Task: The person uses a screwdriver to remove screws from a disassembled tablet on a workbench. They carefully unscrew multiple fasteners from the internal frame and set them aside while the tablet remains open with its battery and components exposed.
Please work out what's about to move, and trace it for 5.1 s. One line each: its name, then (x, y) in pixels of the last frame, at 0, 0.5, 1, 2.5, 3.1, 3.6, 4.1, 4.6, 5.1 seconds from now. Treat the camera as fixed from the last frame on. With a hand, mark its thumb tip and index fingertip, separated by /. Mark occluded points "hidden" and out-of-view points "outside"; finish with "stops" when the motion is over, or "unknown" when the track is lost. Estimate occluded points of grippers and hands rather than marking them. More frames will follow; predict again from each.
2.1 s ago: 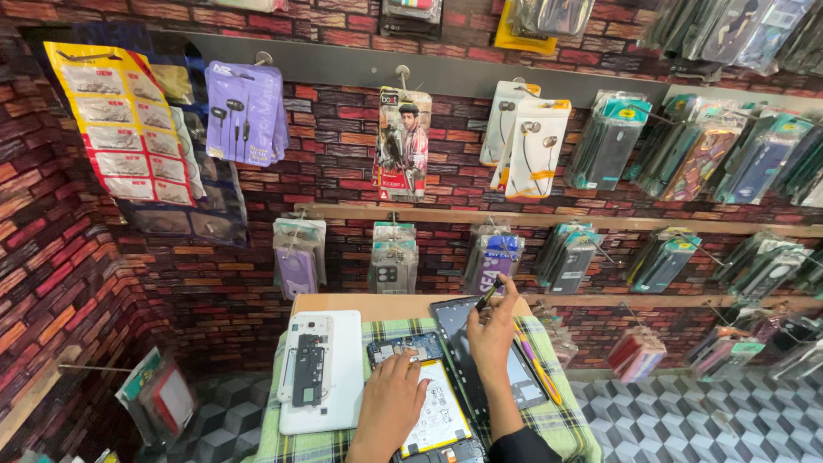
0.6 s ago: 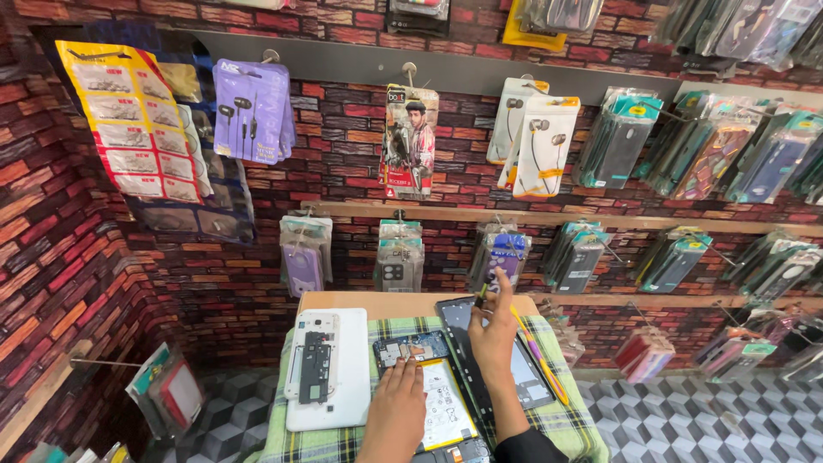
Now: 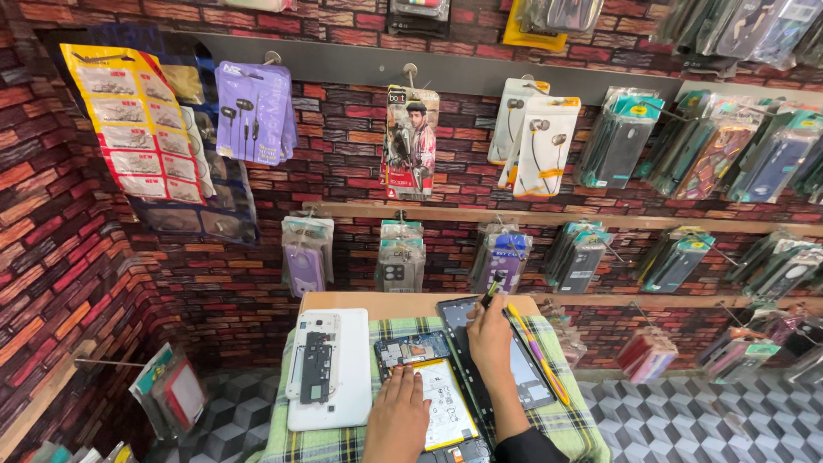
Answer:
green and black precision screwdriver: (489, 296) (489, 298) (488, 298) (440, 313) (436, 315) (430, 319) (435, 320) (436, 317) (440, 315)
right hand: (478, 306)/(485, 303) (481, 307)/(492, 297) (479, 305)/(488, 297) (432, 324)/(446, 288) (428, 326)/(441, 290) (429, 334)/(436, 300) (424, 334)/(440, 303) (430, 327)/(444, 297) (434, 323)/(450, 293)

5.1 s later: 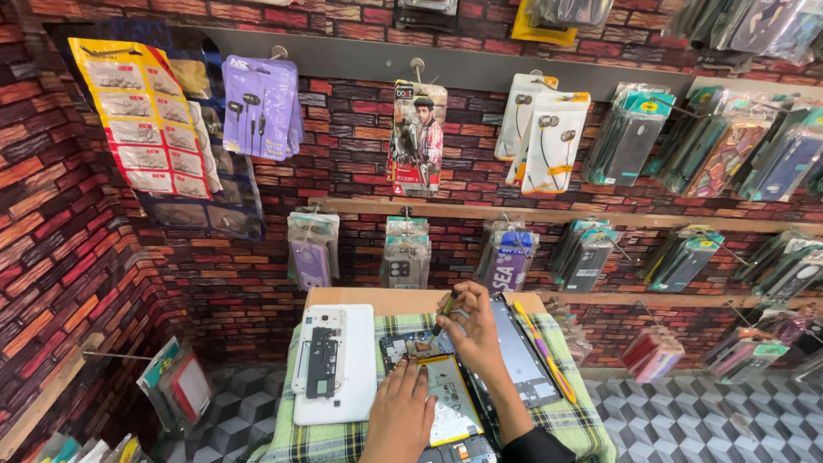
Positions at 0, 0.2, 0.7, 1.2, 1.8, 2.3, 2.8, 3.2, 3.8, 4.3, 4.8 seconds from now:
green and black precision screwdriver: (445, 313) (447, 311) (449, 310) (453, 309) (467, 301) (448, 309) (432, 312) (414, 314) (405, 312) stops
right hand: (440, 321)/(455, 290) (441, 319)/(458, 288) (445, 317)/(462, 287) (446, 314)/(465, 285) (460, 302)/(487, 279) (446, 307)/(473, 286) (431, 313)/(458, 297) (410, 315)/(434, 294) (400, 310)/(424, 290) stops

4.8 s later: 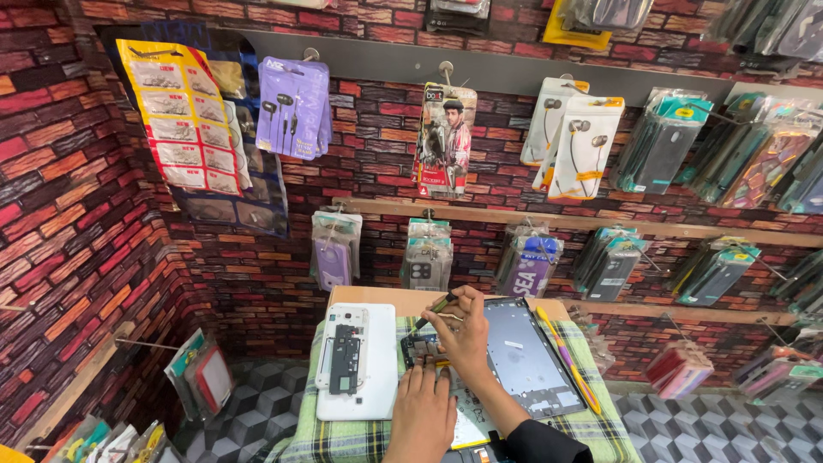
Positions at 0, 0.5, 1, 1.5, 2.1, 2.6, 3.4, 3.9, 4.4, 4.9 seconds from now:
green and black precision screwdriver: (432, 313) (432, 311) (435, 311) (434, 312) (434, 311) (434, 311) (432, 313) (427, 310) (407, 307) (417, 306)
right hand: (429, 312)/(454, 294) (430, 311)/(454, 292) (434, 310)/(458, 291) (434, 309)/(457, 292) (434, 309)/(457, 291) (432, 311)/(456, 292) (428, 313)/(453, 293) (422, 318)/(440, 292) (406, 314)/(413, 286) (410, 315)/(431, 280)

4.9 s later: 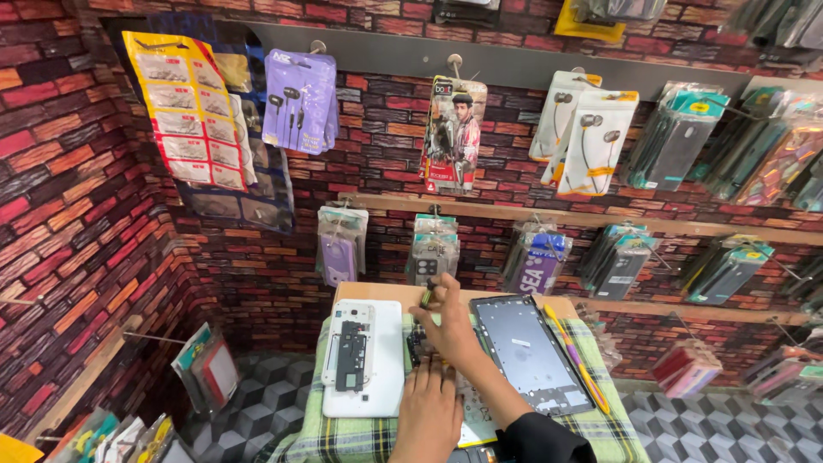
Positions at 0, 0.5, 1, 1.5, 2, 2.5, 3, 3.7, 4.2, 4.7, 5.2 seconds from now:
green and black precision screwdriver: (423, 304) (426, 310) (419, 310) (423, 308) (513, 285) (551, 314) (557, 340) (548, 344) (541, 343) (502, 320) (493, 324)
right hand: (416, 313)/(437, 278) (415, 318)/(433, 290) (416, 323)/(428, 291) (416, 322)/(441, 286) (500, 295)/(543, 271) (539, 323)/(585, 294) (545, 350)/(591, 320) (538, 355)/(577, 323) (531, 355)/(570, 324) (492, 333)/(527, 299) (485, 334)/(517, 302)

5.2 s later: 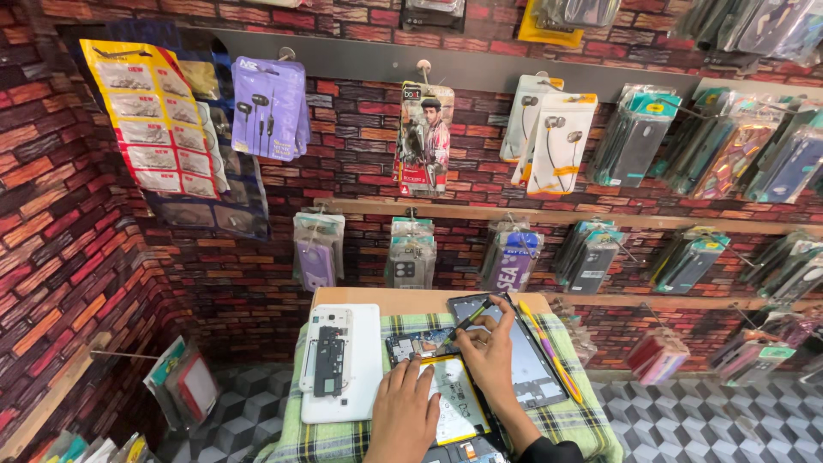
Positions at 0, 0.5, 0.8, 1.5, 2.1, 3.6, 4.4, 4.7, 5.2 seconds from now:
green and black precision screwdriver: (468, 322) (468, 320) (468, 321) (469, 321) (458, 330) stops
left hand: (437, 398)/(428, 369) (438, 397)/(429, 368) (438, 398)/(428, 368) (438, 398)/(428, 369) (428, 381)/(417, 362) stops

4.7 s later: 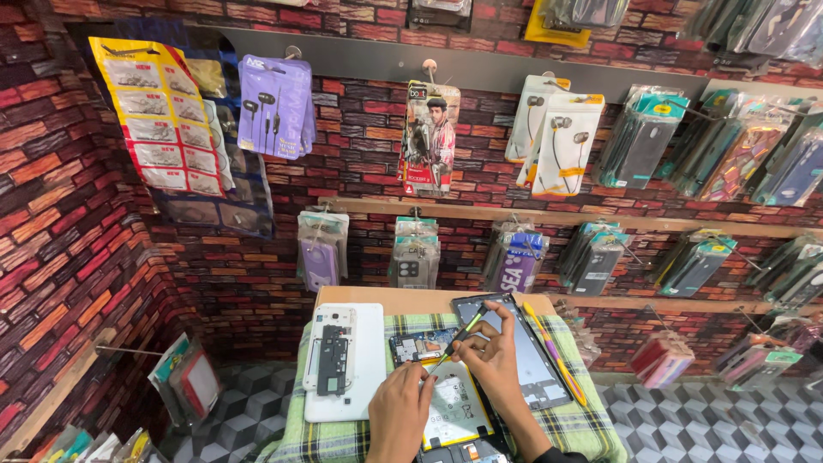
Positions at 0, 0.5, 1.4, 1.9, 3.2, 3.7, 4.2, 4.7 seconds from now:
left hand: (433, 380)/(420, 382) (431, 380)/(420, 376) (429, 379)/(421, 378) (431, 382)/(418, 360) (428, 387)/(424, 383) stops
right hand: (457, 345)/(485, 305) (458, 344)/(485, 305) (457, 345)/(485, 305) (460, 341)/(492, 303) (452, 340)/(476, 308) (449, 344)/(470, 313) stops

